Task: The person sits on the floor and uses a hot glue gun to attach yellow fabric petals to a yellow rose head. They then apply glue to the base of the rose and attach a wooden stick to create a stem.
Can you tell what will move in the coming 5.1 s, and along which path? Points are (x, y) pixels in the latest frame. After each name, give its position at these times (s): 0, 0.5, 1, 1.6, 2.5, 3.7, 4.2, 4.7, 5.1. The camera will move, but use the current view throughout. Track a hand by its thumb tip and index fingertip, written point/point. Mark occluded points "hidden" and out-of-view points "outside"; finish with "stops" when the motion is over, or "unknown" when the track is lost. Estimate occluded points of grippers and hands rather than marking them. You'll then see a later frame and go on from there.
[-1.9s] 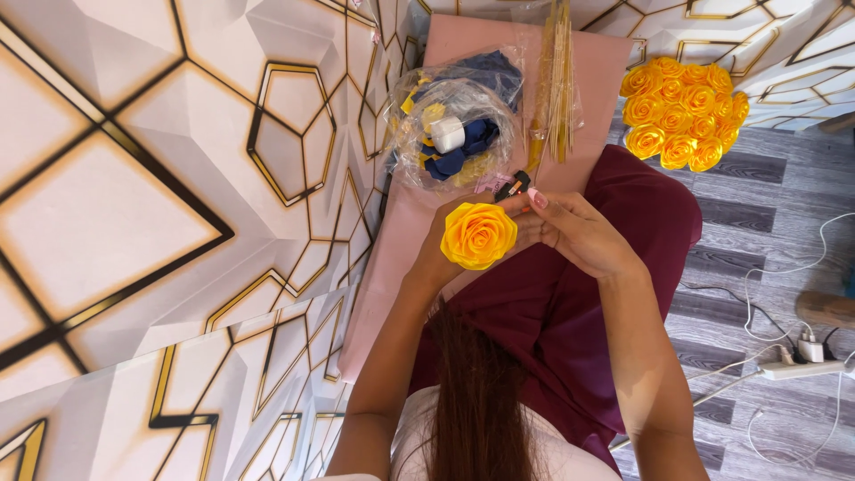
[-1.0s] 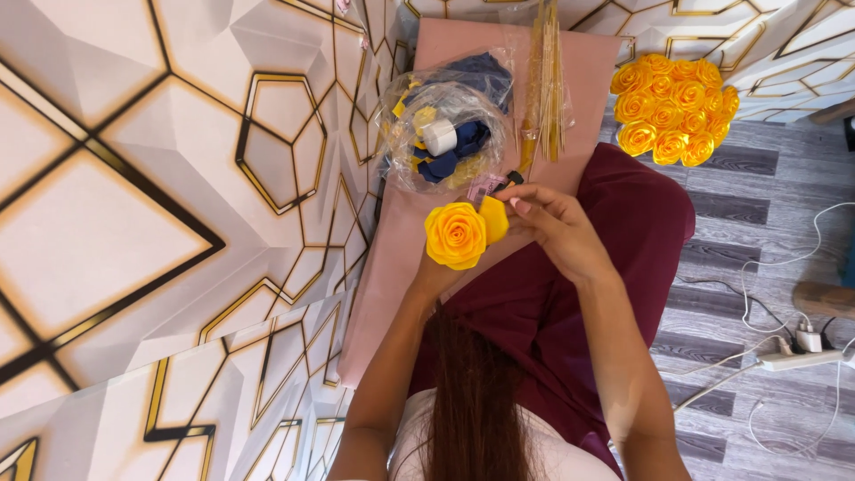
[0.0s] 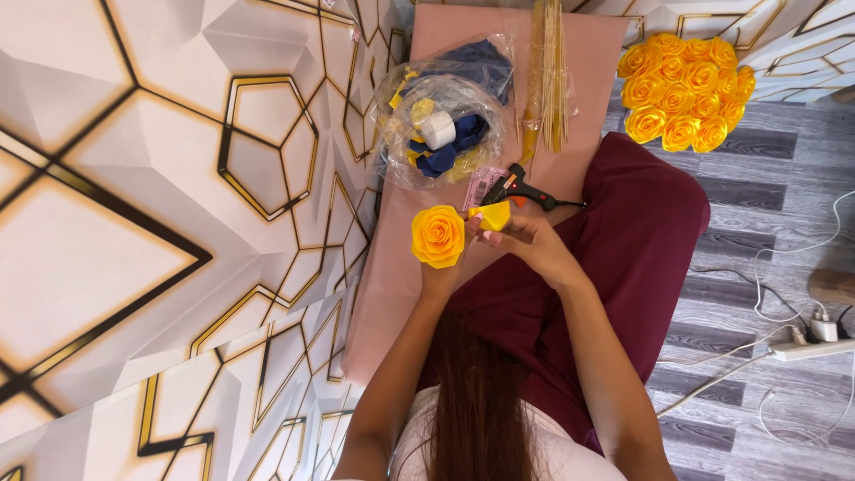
yellow fabric rose on a wooden stick: (438, 237) (440, 236) (399, 225) (421, 223) (422, 225) (414, 225) (403, 223) (394, 222) (390, 220)
yellow fabric petal: (492, 215) (489, 217) (442, 207) (461, 211) (462, 212) (452, 209) (447, 206) (442, 204) (438, 202)
left hand: (476, 217)/(468, 211) (478, 214)/(470, 213) (430, 209)/(416, 207) (446, 209)/(426, 209) (448, 213)/(426, 210) (445, 216)/(423, 210) (438, 208)/(424, 204) (433, 207)/(433, 205) (429, 204)/(432, 202)
right hand: (478, 233)/(478, 235) (505, 209)/(494, 216) (510, 203)/(535, 182) (508, 194)/(527, 173) (508, 195)/(528, 172) (514, 191)/(536, 171) stops

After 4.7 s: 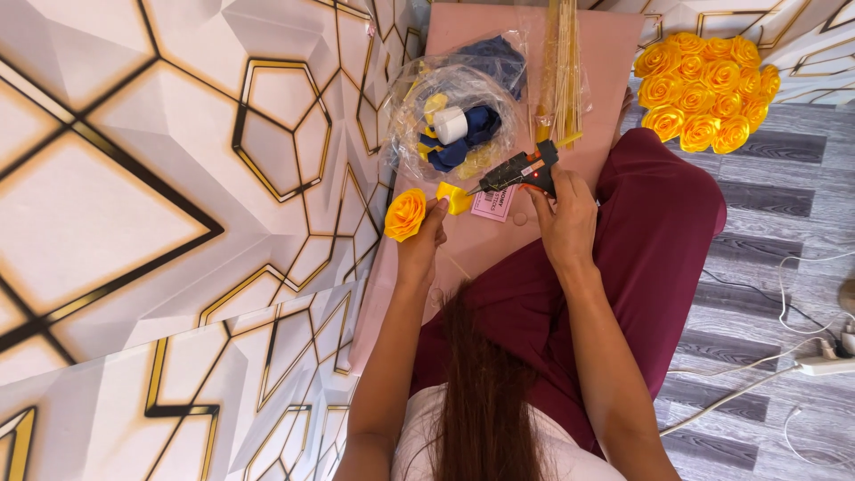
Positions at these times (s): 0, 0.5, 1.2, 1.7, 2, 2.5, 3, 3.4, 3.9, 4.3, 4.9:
yellow fabric rose on a wooden stick: (406, 215) (403, 212) (401, 211) (399, 210) (403, 211) (440, 226) (453, 227) (450, 218) (473, 211) (487, 210) (490, 212)
yellow fabric petal: (454, 198) (451, 195) (449, 193) (453, 189) (465, 189) (500, 183) (561, 181) (553, 188) (523, 203) (521, 199) hidden
left hand: (445, 200)/(446, 199) (441, 197)/(445, 197) (438, 194)/(442, 193) (437, 192)/(444, 189) (446, 196)/(453, 186) (482, 197)/(478, 180) (487, 202)/(481, 180) (486, 196)/(479, 171) (497, 193)/(489, 163) (505, 194)/(496, 160) (516, 206)/(507, 166)
right hand: (529, 187)/(551, 166) (531, 185)/(553, 166) (528, 190)/(548, 169) (529, 197)/(550, 174) (529, 197)/(543, 177) (495, 209)/(491, 189) (547, 192)/(550, 184) (565, 188)/(557, 180) (533, 202)/(527, 182) (524, 204)/(520, 181) (526, 209)/(516, 187)

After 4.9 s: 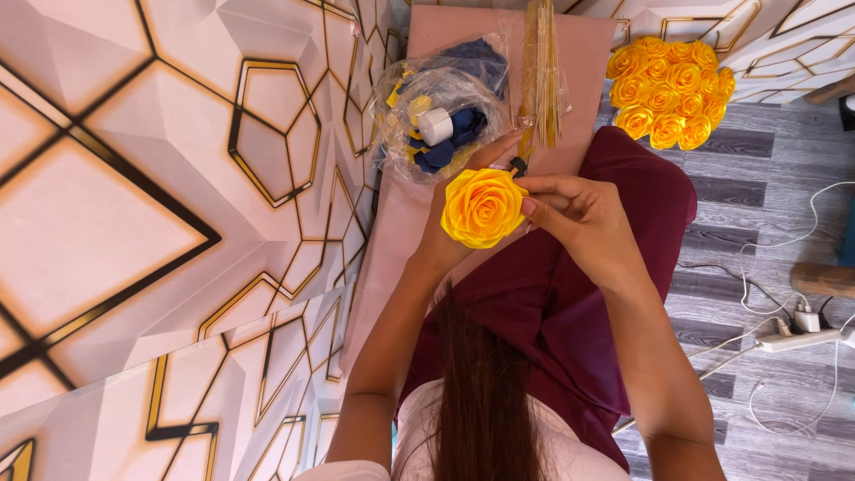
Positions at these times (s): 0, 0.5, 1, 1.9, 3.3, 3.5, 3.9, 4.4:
yellow fabric rose on a wooden stick: (482, 208) (486, 209) (486, 209) (491, 214) (477, 238) (493, 229) (487, 234) (501, 247)
left hand: (506, 202)/(497, 164) (515, 207)/(506, 164) (529, 217)/(521, 170) (531, 229)/(526, 173) (533, 244)/(525, 209) (536, 245)/(526, 215) (537, 249)/(525, 228) (530, 262)/(520, 239)
right hand: (518, 205)/(508, 184) (534, 196)/(512, 185) (536, 194)/(514, 185) (550, 190)/(514, 189) (460, 217)/(442, 212) (492, 225)/(475, 172) (537, 186)/(505, 164) (484, 229)/(486, 204)

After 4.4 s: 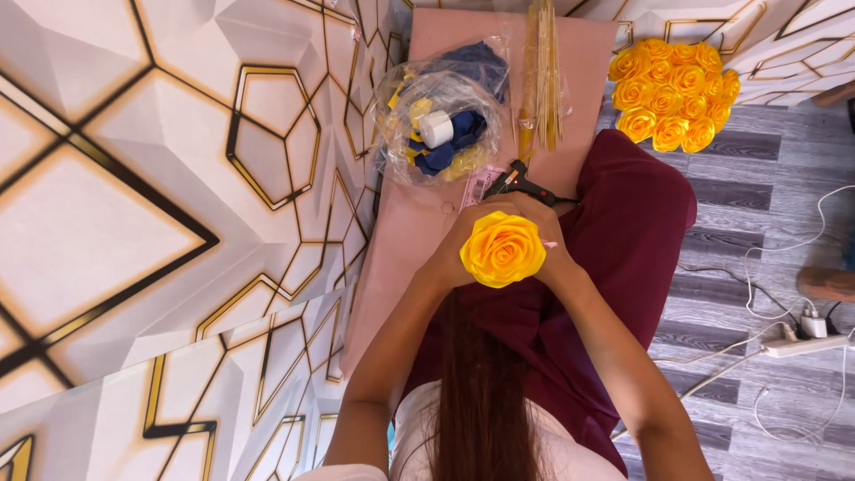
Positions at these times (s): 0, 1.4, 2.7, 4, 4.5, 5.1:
yellow fabric rose on a wooden stick: (502, 249) (522, 227) (525, 238) (447, 187) (469, 198) (456, 203)
black hot glue gun: (516, 182) (516, 182) (516, 182) (516, 182) (509, 184) (544, 157)
left hand: (531, 264)/(521, 241) (436, 215)/(435, 216) (506, 268)/(510, 257) (479, 216)/(495, 205) (453, 188)/(459, 175) (456, 196)/(459, 176)
right hand: (486, 230)/(488, 206) (490, 225)/(503, 211) (497, 223)/(497, 196) (518, 209)/(501, 224) (514, 200)/(534, 179) (542, 179)/(563, 157)

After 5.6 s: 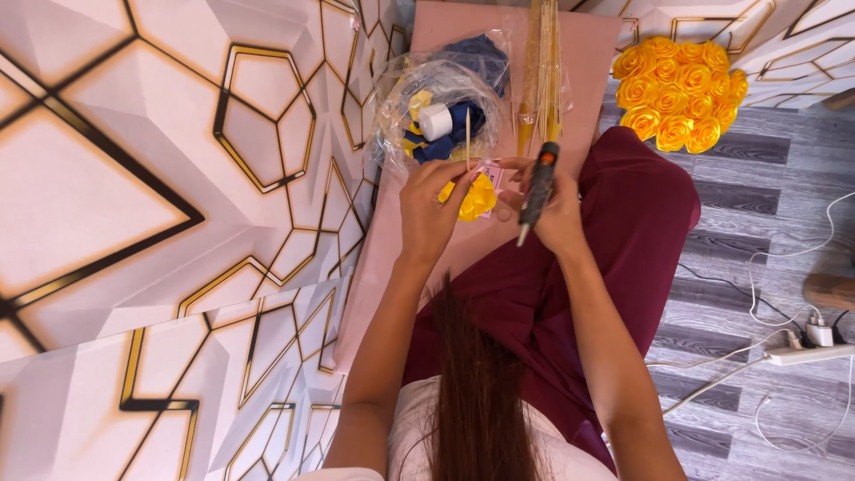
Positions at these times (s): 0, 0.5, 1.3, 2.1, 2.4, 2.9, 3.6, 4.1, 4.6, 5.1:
yellow fabric rose on a wooden stick: (469, 195) (483, 206) (465, 190) (466, 199) (468, 201) (470, 203) stops
black hot glue gun: (540, 186) (525, 192) (542, 157) (523, 160) stops
left hand: (474, 177)/(475, 160) (491, 180)/(496, 166) (465, 178)/(472, 160) (469, 181)/(471, 161) (472, 182)/(474, 163) (472, 182)/(475, 165) (474, 183)/(478, 165) (476, 183)/(483, 166) stops
right hand: (495, 192)/(520, 189) (488, 191)/(508, 190) (534, 172)/(551, 165) stops

